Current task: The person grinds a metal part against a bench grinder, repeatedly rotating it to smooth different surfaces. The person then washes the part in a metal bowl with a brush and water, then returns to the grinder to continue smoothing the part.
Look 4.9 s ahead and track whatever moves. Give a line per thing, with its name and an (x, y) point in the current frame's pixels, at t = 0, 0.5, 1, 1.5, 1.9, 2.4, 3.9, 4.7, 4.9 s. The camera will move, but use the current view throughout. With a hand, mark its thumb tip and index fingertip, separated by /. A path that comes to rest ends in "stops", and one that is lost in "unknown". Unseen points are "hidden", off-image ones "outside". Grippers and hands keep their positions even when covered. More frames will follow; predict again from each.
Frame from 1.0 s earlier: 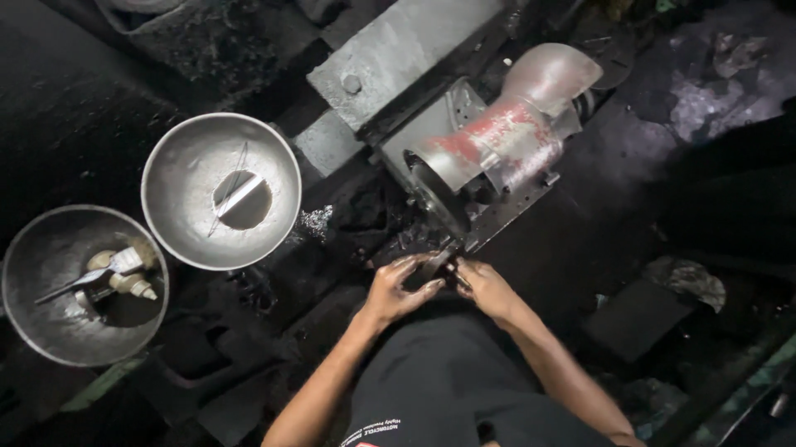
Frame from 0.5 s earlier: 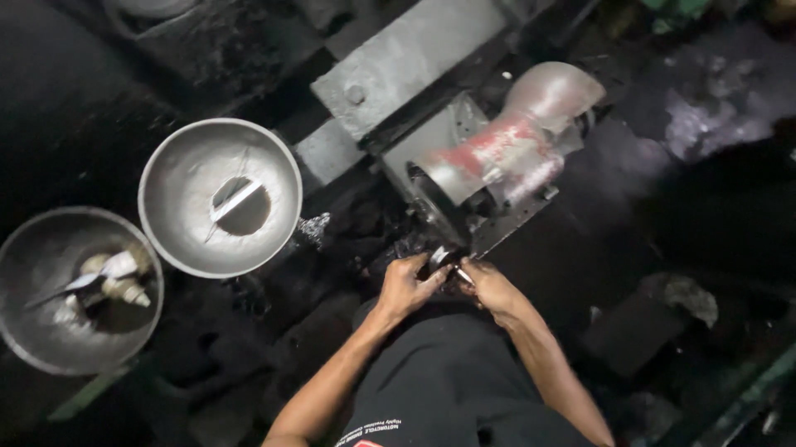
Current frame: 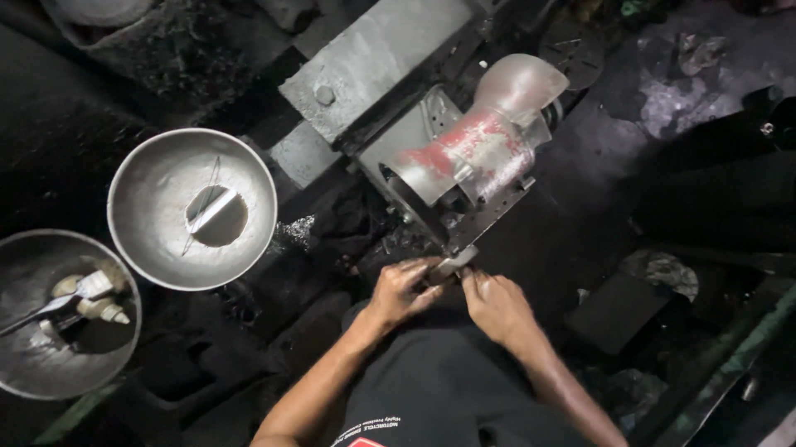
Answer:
metal crankshaft part (disc with shaft): (453, 266) (425, 255) (435, 250) (448, 257) (427, 263) (425, 250) (422, 271) (428, 262) (428, 263)
left hand: (442, 289)/(439, 261) (426, 275)/(422, 254) (436, 261)/(427, 250) (440, 277)/(433, 256) (425, 284)/(420, 259) (425, 258)/(420, 242) (423, 289)/(415, 265) (436, 265)/(428, 256) (437, 267)/(427, 257)
right hand: (468, 275)/(472, 289) (451, 250)/(444, 275) (457, 247)/(452, 269) (464, 261)/(458, 282) (452, 260)/(447, 282) (448, 249)/(444, 267) (440, 271)/(437, 295) (444, 267)/(448, 289) (446, 265)/(444, 288)

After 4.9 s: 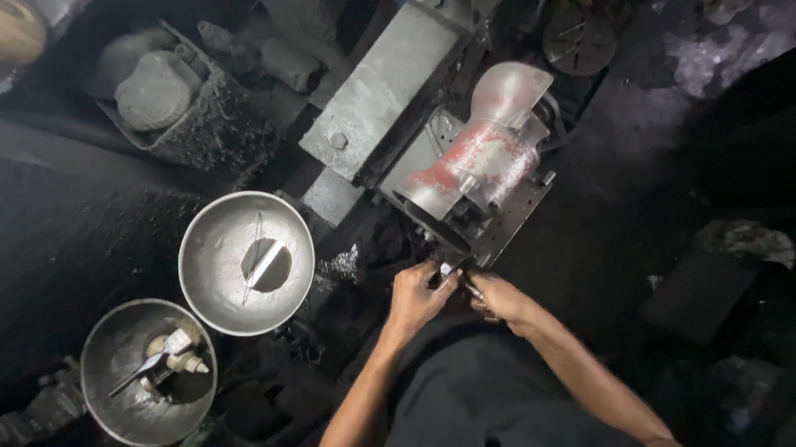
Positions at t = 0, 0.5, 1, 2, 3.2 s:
metal crankshaft part (disc with shaft): (451, 272) (446, 267) (444, 258) (477, 254) (448, 251)
left hand: (457, 275)/(446, 267) (442, 283)/(437, 270) (439, 268)/(433, 255) (466, 271)/(462, 260) (444, 252)/(435, 252)
right hand: (473, 271)/(474, 295) (467, 262)/(461, 286) (467, 252)/(463, 274) (502, 250)/(500, 266) (471, 249)/(473, 267)

